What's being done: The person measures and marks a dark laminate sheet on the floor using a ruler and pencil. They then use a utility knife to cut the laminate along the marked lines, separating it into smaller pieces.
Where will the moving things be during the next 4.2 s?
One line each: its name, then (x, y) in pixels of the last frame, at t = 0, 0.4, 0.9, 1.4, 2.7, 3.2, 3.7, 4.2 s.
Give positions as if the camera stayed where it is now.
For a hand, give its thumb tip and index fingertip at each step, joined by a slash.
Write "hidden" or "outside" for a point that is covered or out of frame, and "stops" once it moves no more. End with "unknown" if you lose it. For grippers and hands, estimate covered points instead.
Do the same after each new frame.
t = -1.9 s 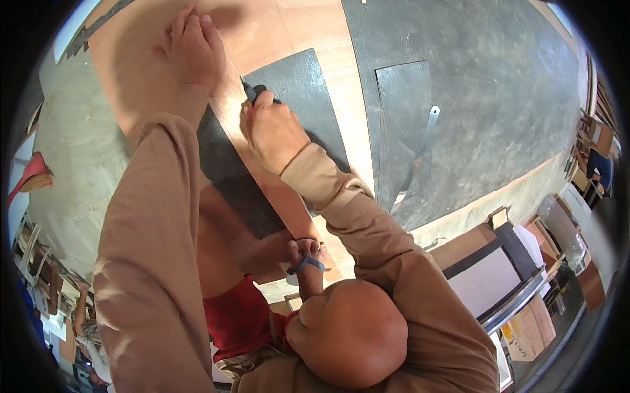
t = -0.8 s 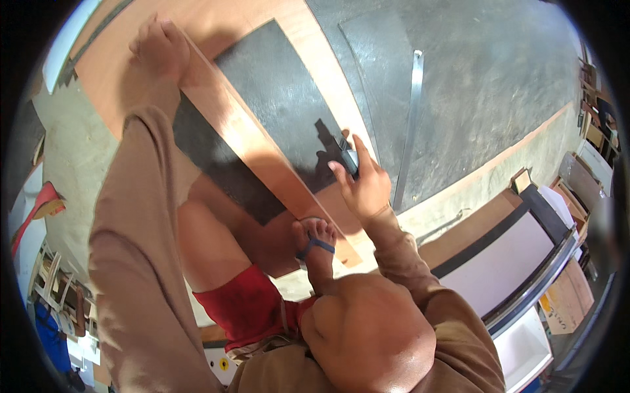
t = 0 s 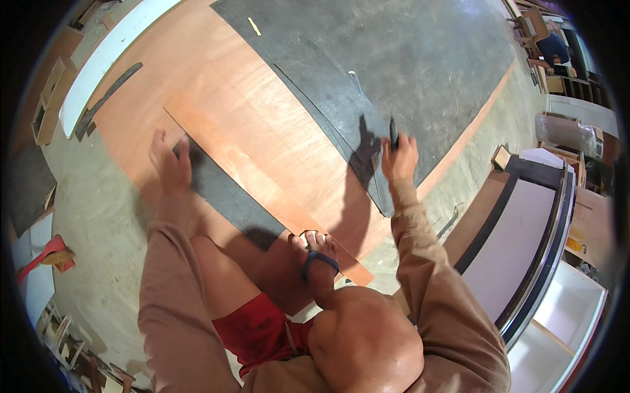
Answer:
black utility knife: (394, 135) (357, 245) (376, 232) (428, 272) (390, 252) (378, 243) (355, 235) (351, 241)
long wooden straightedge plank: (256, 183) (253, 166) (273, 168) (330, 187) (311, 114) (298, 139) (271, 163) (267, 179)
dark laminate piece printed 'UN HIGH PR': (232, 199) (232, 199) (234, 197) (243, 192) (235, 170) (262, 179) (288, 178) (288, 178)
left hand: (186, 139)/(165, 127) (207, 173)/(178, 151) (207, 172)/(172, 151) (204, 163)/(175, 141) (226, 154)/(216, 151) (211, 153)/(208, 168) (182, 123)/(172, 119) (199, 97)/(159, 93)
right hand: (379, 144)/(390, 144) (345, 259)/(354, 242) (363, 247)/(377, 234) (406, 277)/(429, 261) (367, 256)/(387, 248) (360, 250)/(374, 234) (347, 244)/(356, 224) (346, 245)/(353, 233)

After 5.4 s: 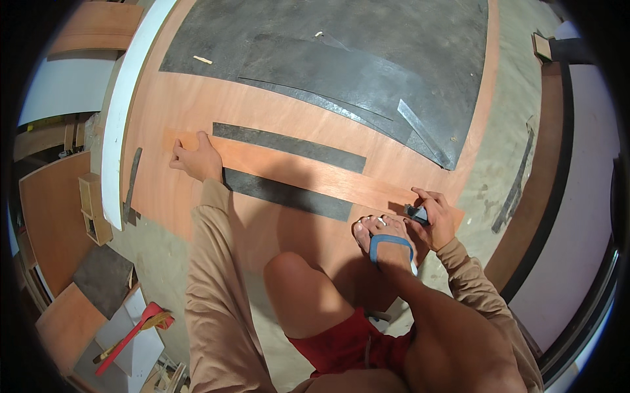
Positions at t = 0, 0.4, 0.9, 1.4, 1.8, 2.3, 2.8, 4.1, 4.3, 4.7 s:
black utility knife: (417, 214) (415, 214) (414, 213) (415, 215) (414, 213) (429, 192) (438, 174) (443, 184) (444, 184) (416, 159)
long wooden straightedge plank: (310, 175) (326, 179) (323, 178) (324, 179) (321, 178) (308, 170) (304, 155) (295, 171) stops
left hand: (201, 130)/(176, 142) (200, 129)/(177, 141) (198, 130)/(176, 142) (197, 131)/(176, 144) (198, 129)/(175, 143) (262, 164)/(213, 145) (267, 152)/(218, 134) (208, 135)/(208, 148) (210, 133)/(210, 149) (199, 130)/(177, 158)
right hand: (412, 222)/(416, 197) (413, 221)/(415, 191) (413, 220)/(414, 196) (414, 224)/(414, 194) (410, 223)/(415, 192) (414, 209)/(425, 182) (425, 189)/(437, 179) (424, 212)/(439, 191) (426, 210)/(439, 189) (406, 171)/(411, 151)

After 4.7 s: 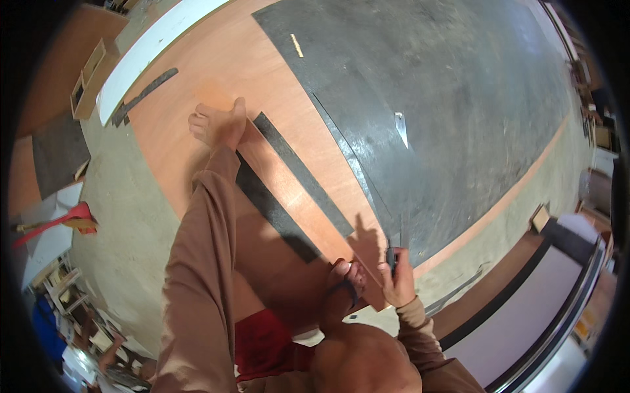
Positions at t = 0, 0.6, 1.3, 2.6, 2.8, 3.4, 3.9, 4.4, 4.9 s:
black utility knife: (391, 258) (283, 146) (274, 141) (270, 137) (268, 136) (344, 240) (356, 253) (268, 135) (260, 139)
long wooden straightedge plank: (291, 195) (273, 171) (275, 177) (285, 194) (284, 191) (282, 192) (285, 190) (280, 186) (283, 201)
left hand: (240, 100)/(201, 108) (238, 95)/(203, 100) (235, 98)/(202, 103) (233, 93)/(198, 104) stops
right hand: (379, 263)/(391, 249) (282, 155)/(290, 152) (267, 148)/(282, 147) (265, 144)/(280, 148) (262, 143)/(279, 147) (342, 244)/(353, 241) (353, 262)/(364, 258) (264, 142)/(278, 144) (259, 146)/(270, 149)

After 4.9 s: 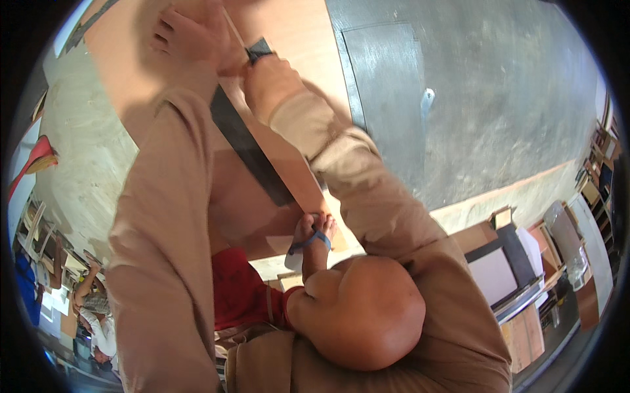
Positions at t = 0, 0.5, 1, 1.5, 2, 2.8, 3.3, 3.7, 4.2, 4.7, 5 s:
black utility knife: (254, 59) (325, 196) (318, 102) (308, 95) (315, 94) (326, 72) (466, 108) (462, 124) (469, 156) (391, 264) (375, 267)
long wooden straightedge plank: (266, 138) (274, 129) (266, 102) hidden hidden (262, 103) (266, 118) (266, 121) (273, 130) (279, 143) (268, 136)
narrow dark laminate strip: (261, 49) (261, 49) (296, 100) (288, 89) (300, 109) (320, 85) (448, 104) (447, 123) (454, 168) (386, 259) (371, 262)
left hand: outside/(176, 2) outside/(171, 2) outside outside/(191, 0) outside/(190, 3) outside/(182, 4) outside/(178, 5) outside/(166, 10) outside/(172, 6) outside (221, 22)/(189, 4)
right hand: (250, 70)/(263, 72) (321, 207)/(332, 206) (314, 109)/(320, 89) (302, 103)/(304, 81) (307, 97)/(311, 83) (318, 79)/(325, 69) (450, 97)/(457, 97) (450, 117)/(456, 118) (458, 150)/(463, 152) (383, 263)/(387, 263) (369, 263)/(374, 265)

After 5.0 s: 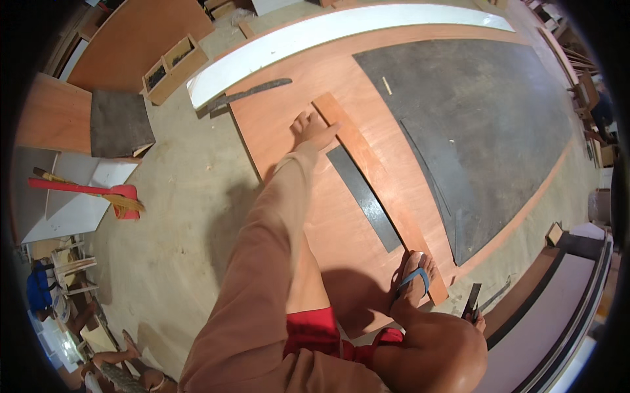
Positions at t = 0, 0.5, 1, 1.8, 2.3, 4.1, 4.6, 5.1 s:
black utility knife: (474, 314) (454, 251) (463, 266) (520, 283) (483, 301) (509, 242) (507, 244) (479, 221)
long wooden straightedge plank: (379, 182) (379, 182) (386, 196) (442, 188) (420, 207) (506, 181) (504, 171) (504, 171)
dark laminate piece printed 'UN HIGH PR': (364, 196) (364, 196) (364, 196) (412, 185) (432, 142) (379, 182) (407, 189) (408, 176)
dark laminate piece printed 'ESSURE LAM': (435, 172) (435, 172) (435, 172) (435, 172) (435, 172) (452, 164) (450, 156) (438, 146)
narrow dark laminate strip: (471, 303) (422, 220) (297, 96) (258, 93) stops
steel ruler: (455, 157) (455, 157) (455, 157) (455, 157) (455, 157) (490, 212) (493, 206) (489, 205)
left hand: (335, 124)/(308, 113) (415, 216)/(419, 203) (253, 118)/(243, 93) (349, 170)/(324, 142) (399, 187)/(411, 191) (326, 129)/(329, 129) (363, 157)/(360, 153) (359, 156)/(361, 154)
right hand: (468, 313)/(473, 314) (458, 237)/(453, 230) (449, 262)/(454, 265) (503, 286)/(518, 272) (464, 316)/(478, 302) (496, 241)/(503, 239) (493, 244)/(502, 241) (453, 180)/(466, 159)

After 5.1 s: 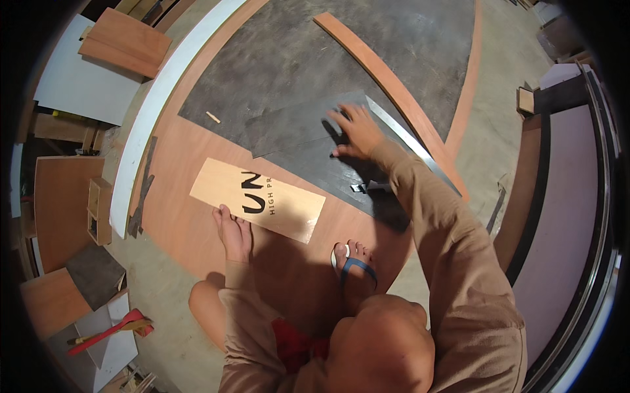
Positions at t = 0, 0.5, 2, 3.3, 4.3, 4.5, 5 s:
dark laminate piece printed 'UN HIGH PR': (258, 199) (256, 194) (222, 206) (216, 213) (222, 214) (221, 210) (233, 186)
dark laminate piece printed 'ESSURE LAM': (300, 126) (283, 106) (261, 180) (232, 174) (233, 182) (230, 177) (248, 176)
dark laminate piece printed 'INATES': hidden (310, 162) (316, 120) (265, 188) (247, 181) (237, 171) (249, 177)
dark laminate piece printed 'PRESSURE': hidden hidden (323, 163) (312, 138) (267, 181) (249, 166) (260, 174)
dark laminate piece printed 'U HIGH': hidden hidden hidden hidden (287, 160) (281, 184) (278, 169)
left hand: (223, 204)/(227, 199) (250, 202)/(240, 193) (260, 218)/(245, 208) (264, 221)/(250, 211) (262, 220)/(264, 210) (267, 217)/(269, 207) (309, 220)/(300, 199)
right hand: (339, 148)/(336, 116) (332, 108)/(328, 101) (345, 128)/(345, 114) (338, 145)/(340, 136) (300, 173)/(309, 150) (293, 203)/(305, 182) (307, 185)/(304, 154)

